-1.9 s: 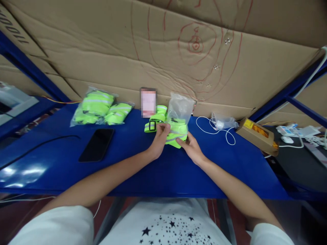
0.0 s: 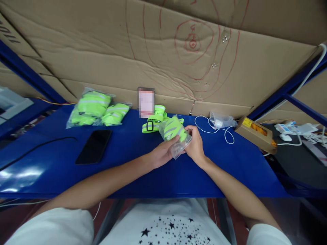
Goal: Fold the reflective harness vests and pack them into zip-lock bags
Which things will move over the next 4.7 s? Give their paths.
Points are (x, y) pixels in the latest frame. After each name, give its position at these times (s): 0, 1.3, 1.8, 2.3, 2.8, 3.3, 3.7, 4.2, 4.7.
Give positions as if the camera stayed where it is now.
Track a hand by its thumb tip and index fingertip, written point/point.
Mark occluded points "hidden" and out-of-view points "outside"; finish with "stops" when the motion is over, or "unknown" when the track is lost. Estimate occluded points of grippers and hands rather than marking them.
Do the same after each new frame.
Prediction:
neon yellow reflective harness vest: (174, 130) (163, 172) (163, 175) (164, 168) (166, 164) (166, 159) stops
clear zip-lock bag: (175, 136) (164, 165) (164, 169) (164, 162) (167, 159) (167, 155) stops
left hand: (179, 136)/(184, 136) (175, 155)/(175, 136) (178, 156)/(175, 142) (171, 143)/(175, 141) (170, 143)/(173, 141) (167, 137)/(172, 138) (167, 137)/(170, 138) (166, 136)/(169, 137) (168, 138)/(172, 140)
right hand: (181, 139)/(184, 131) (170, 175)/(167, 162) (178, 170)/(170, 146) (177, 164)/(170, 159) (186, 149)/(186, 148) (188, 144)/(188, 144) stops

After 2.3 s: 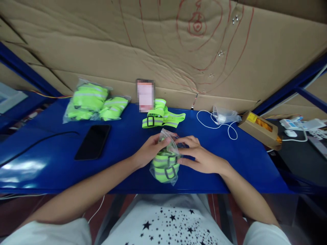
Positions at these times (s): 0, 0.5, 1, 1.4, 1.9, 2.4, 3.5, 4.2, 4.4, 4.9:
neon yellow reflective harness vest: (165, 165) (167, 161) (167, 156) (166, 155) (166, 154) (166, 155) (172, 167) stops
clear zip-lock bag: (165, 159) (168, 155) (168, 151) (167, 151) (167, 150) (167, 152) (173, 163) (172, 166) stops
left hand: (172, 139)/(176, 137) (171, 139)/(174, 137) (168, 133)/(173, 133) (168, 133)/(171, 134) (167, 132)/(170, 132) (168, 134)/(173, 136) (178, 156)/(181, 142) (174, 142)/(177, 146) (175, 143)/(177, 148) (172, 139)/(177, 142)
right hand: (179, 161)/(171, 155) (189, 146)/(188, 144) (190, 140)/(190, 140) (189, 141)/(190, 141) (189, 139)/(190, 139) (188, 140)/(189, 141) (183, 146)/(186, 147) (182, 147)/(182, 147) (182, 148)/(182, 149) (182, 146)/(182, 146)

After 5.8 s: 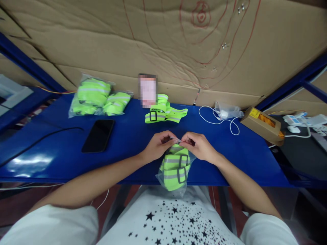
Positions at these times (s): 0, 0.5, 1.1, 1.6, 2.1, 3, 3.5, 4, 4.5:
neon yellow reflective harness vest: (175, 169) (174, 170) (175, 133) (110, 88) (126, 99) (129, 102) stops
clear zip-lock bag: (175, 167) (174, 170) (176, 131) (111, 85) (126, 96) (129, 100) stops
neon yellow reflective harness vest: (164, 112) (164, 112) (164, 112) (164, 112) (164, 112) (172, 112) (181, 141) (178, 160) (176, 168)
left hand: (180, 141)/(178, 143) (179, 142)/(178, 143) (177, 138)/(169, 122) (118, 86)/(97, 80) (134, 95)/(116, 83) (168, 120)/(173, 115) (171, 135)/(174, 135) (180, 153)/(183, 128) (178, 151)/(187, 135)
right hand: (180, 144)/(183, 145) (180, 145)/(180, 145) (203, 122)/(194, 121) (181, 136)/(179, 132) (179, 139)/(177, 136) (179, 141)/(177, 141) (184, 141)/(178, 130) (186, 131)/(185, 135) (184, 131)/(183, 132)

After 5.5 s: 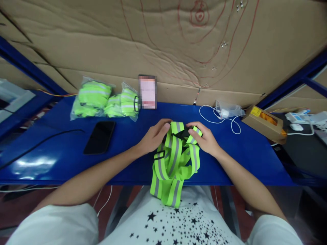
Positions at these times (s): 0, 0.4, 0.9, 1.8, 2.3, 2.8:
neon yellow reflective harness vest: (175, 162) (175, 164) (173, 166) (166, 167) (165, 167) (168, 164)
left hand: (169, 124)/(174, 123) (177, 147)/(184, 132) (177, 144)/(177, 138) (175, 144)/(176, 135) (172, 141)/(174, 136) (170, 136)/(172, 121)
right hand: (189, 131)/(187, 127) (190, 126)/(187, 128) (181, 142)/(175, 132) (177, 147)/(175, 129) (179, 148)/(177, 134) (189, 135)/(189, 121)

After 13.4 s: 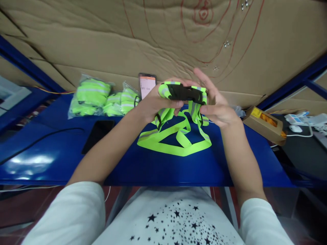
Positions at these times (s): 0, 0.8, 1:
neon yellow reflective harness vest: (180, 119) (186, 121) (188, 120)
left hand: (188, 105)/(189, 88) (194, 105)/(194, 106) (197, 104)/(197, 99)
right hand: (188, 110)/(188, 76) (198, 97)/(193, 89) (197, 93)/(190, 86)

